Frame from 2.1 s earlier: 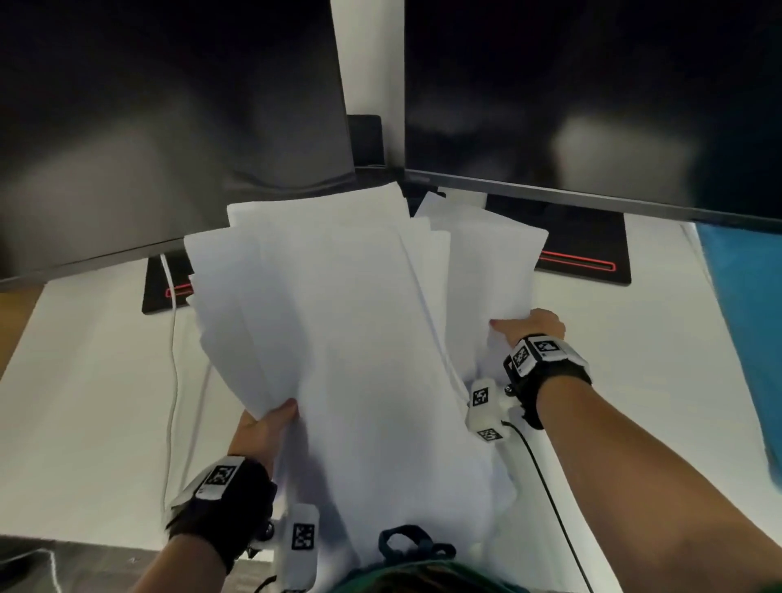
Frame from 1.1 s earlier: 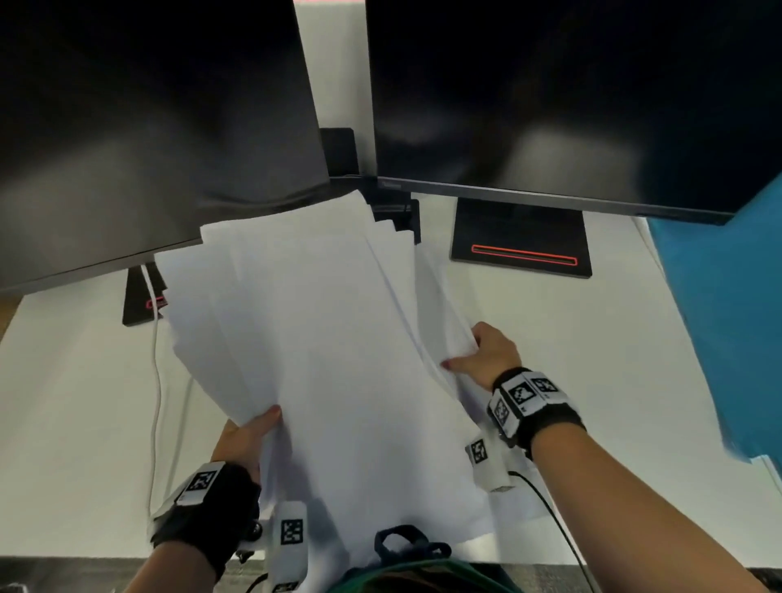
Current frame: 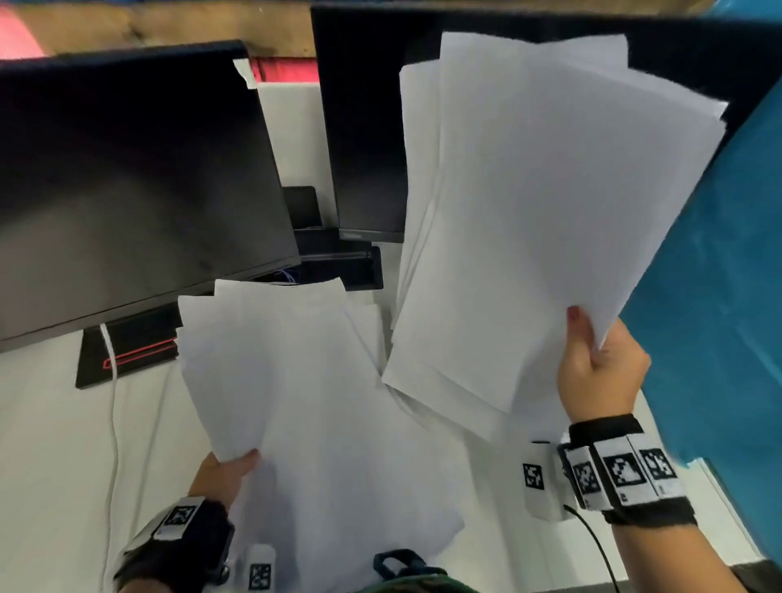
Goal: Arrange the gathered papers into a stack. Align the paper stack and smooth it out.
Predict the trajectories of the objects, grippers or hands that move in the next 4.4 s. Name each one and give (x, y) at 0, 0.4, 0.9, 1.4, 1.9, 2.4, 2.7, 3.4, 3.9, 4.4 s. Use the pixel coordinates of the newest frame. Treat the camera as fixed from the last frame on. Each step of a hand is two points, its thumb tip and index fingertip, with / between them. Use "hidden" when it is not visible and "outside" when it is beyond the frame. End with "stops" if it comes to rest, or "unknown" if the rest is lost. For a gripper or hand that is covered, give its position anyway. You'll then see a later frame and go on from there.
stack of white paper: (318, 428) (235, 375) (359, 404) (397, 317) (420, 260) (408, 248) (410, 287) (408, 283) (414, 292) (402, 299)
smaller bunch of white sheets: (532, 232) (379, 358) hidden hidden hidden hidden hidden hidden hidden hidden
left hand: (259, 454)/(250, 453) (257, 454)/(256, 443) (300, 445)/(302, 425) (311, 361)/(301, 347) (334, 351)/(318, 331) (321, 346)/(311, 335) (326, 353)/(302, 325) (318, 324)/(294, 292) (330, 336)/(309, 311) (318, 339)/(304, 311)
right hand: (576, 309)/(559, 321) (447, 357)/(439, 365) (441, 385)/(440, 359) (461, 347)/(465, 326) (467, 344)/(468, 345) (452, 339)/(466, 359) (468, 338)/(481, 300) (478, 312)/(495, 273) (482, 300)/(501, 255) (530, 239)/(668, 156)

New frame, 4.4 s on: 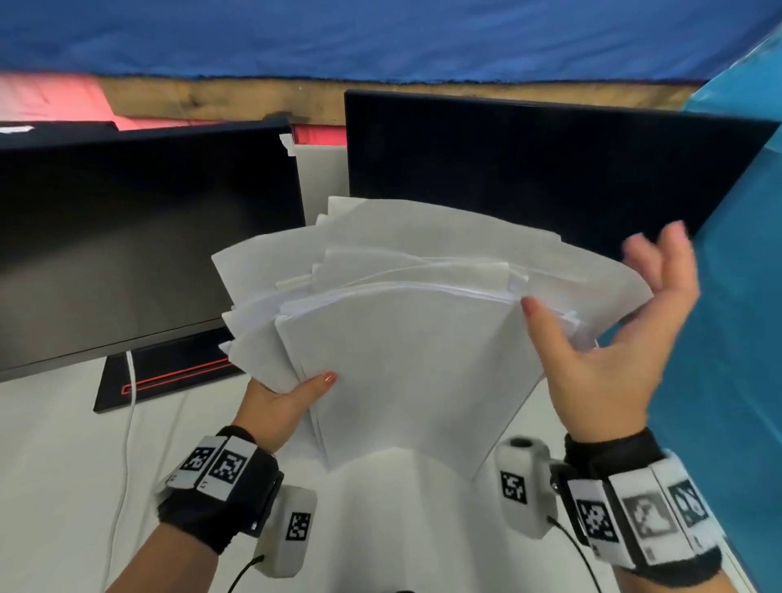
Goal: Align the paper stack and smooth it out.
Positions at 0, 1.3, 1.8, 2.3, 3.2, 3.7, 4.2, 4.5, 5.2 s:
stack of white paper: (413, 342) (409, 364) (408, 363) (416, 349) (407, 355) (410, 357) (403, 354) (407, 364) (405, 365)
left hand: (331, 375)/(321, 348) (334, 396)/(319, 352) (345, 412)/(338, 334) (358, 364)/(345, 327) (360, 313)/(329, 222) (336, 300)/(317, 260) (355, 359)/(297, 277) (336, 361)/(288, 288) (344, 362)/(309, 305)
right hand: (528, 295)/(643, 232) (479, 392)/(496, 340) (474, 381)/(481, 325) (471, 361)/(491, 334) (488, 312)/(498, 253) (504, 310)/(497, 268) (456, 360)/(470, 328) (480, 380)/(489, 326) (466, 368)/(494, 326)

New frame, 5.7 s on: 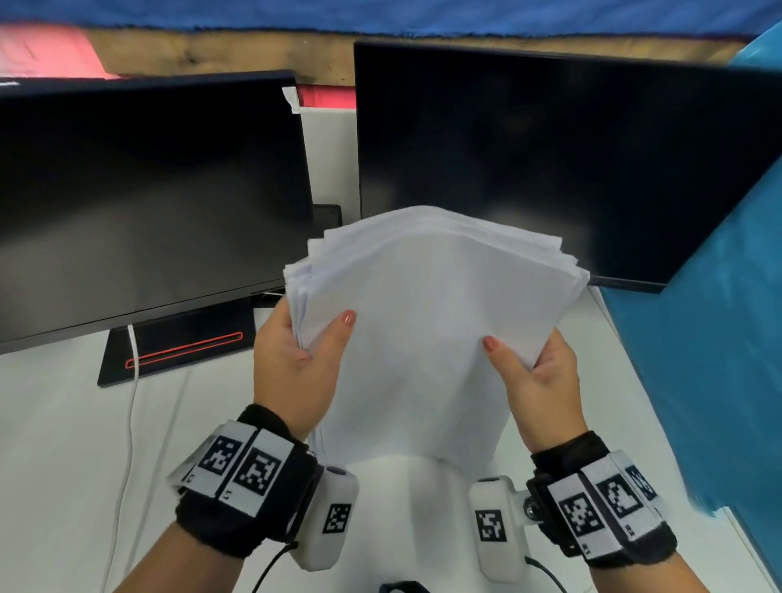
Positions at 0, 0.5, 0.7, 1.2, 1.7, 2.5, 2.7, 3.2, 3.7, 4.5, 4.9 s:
left hand: (357, 313)/(338, 284) (355, 294)/(342, 241) (339, 289)/(308, 208) (326, 295)/(318, 247) (354, 319)/(351, 302) (347, 299)/(315, 211) (330, 300)/(330, 228) (324, 304)/(330, 244) (356, 320)/(356, 302) (357, 345)/(351, 327) (341, 346)/(335, 359)
right hand: (485, 341)/(499, 314) (508, 308)/(532, 243) (506, 305)/(547, 230) (505, 298)/(520, 264) (478, 335)/(489, 308) (518, 300)/(612, 219) (539, 293)/(540, 254) (522, 302)/(543, 263) (481, 340)/(493, 314) (485, 347)/(499, 319) (479, 369)/(526, 327)

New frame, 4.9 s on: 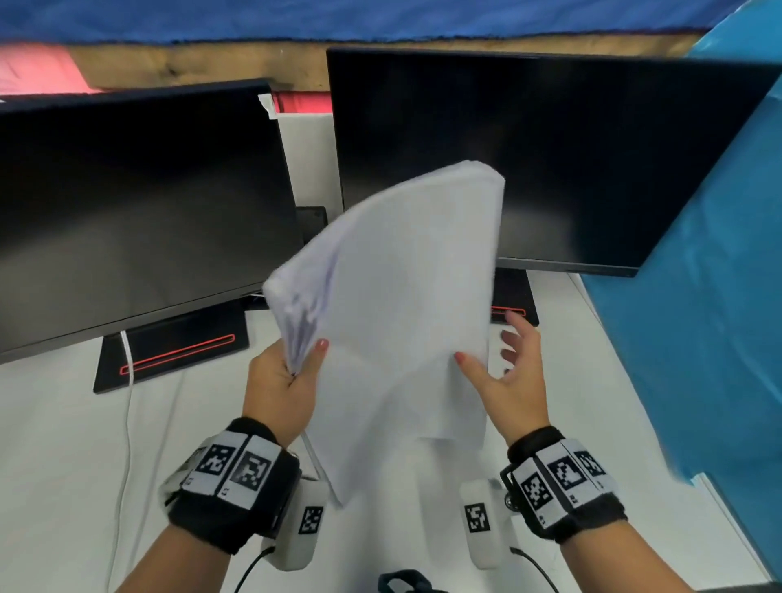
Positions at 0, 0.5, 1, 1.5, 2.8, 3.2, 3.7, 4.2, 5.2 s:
stack of white paper: (397, 324) (394, 315) (386, 346) (392, 366) (391, 366) (392, 366) (390, 360) (387, 355) (371, 343)
left hand: (325, 337)/(320, 349) (262, 341)/(282, 308) (278, 383)/(268, 347) (292, 386)/(288, 360) (248, 322)/(257, 324) (253, 323)/(264, 323) (290, 357)/(281, 337) (292, 360)/(288, 359) (283, 367)/(275, 363)
right hand: (459, 353)/(502, 312) (509, 373)/(501, 345) (487, 371)/(490, 355) (482, 379)/(489, 353) (530, 311)/(519, 331) (527, 312)/(516, 324) (488, 345)/(493, 330) (480, 361)/(481, 340) (484, 334)/(560, 308)

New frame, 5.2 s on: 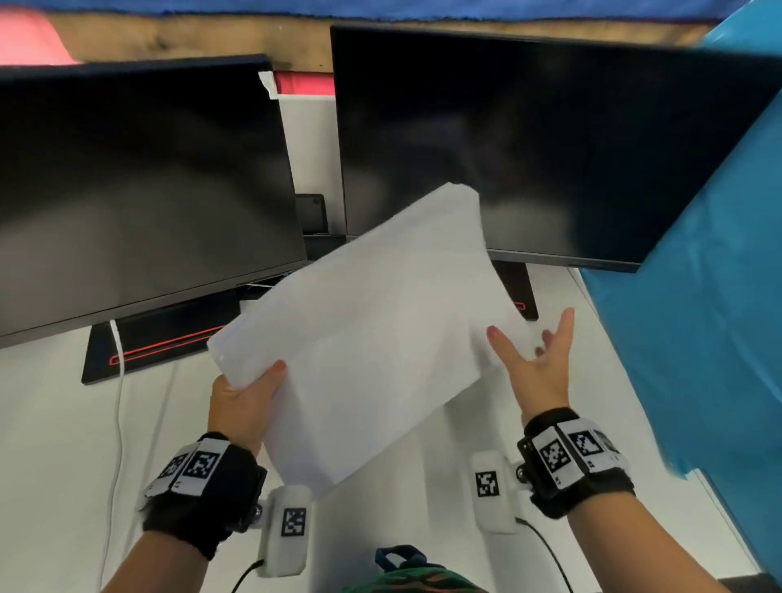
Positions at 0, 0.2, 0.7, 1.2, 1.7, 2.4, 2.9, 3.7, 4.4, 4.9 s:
stack of white paper: (373, 336) (379, 325) (414, 297) (400, 315) (407, 314) (402, 318) (407, 327) (405, 332) (401, 356) (394, 434)
left hand: (283, 361)/(274, 356) (297, 373)/(285, 360) (321, 367)/(316, 335) (340, 331)/(333, 318) (344, 339)/(341, 331) (313, 273)/(327, 214) (292, 258)/(313, 218) (333, 328)/(346, 315) (329, 353)/(333, 334) (339, 409)/(327, 388)
right hand: (489, 329)/(565, 303) (447, 345)/(460, 322) (466, 334)/(472, 311) (455, 343)/(465, 326) (458, 354)/(455, 346) (485, 287)/(492, 221) (524, 266)/(515, 243) (475, 335)/(474, 315) (473, 366)/(467, 344) (454, 411)/(458, 398)

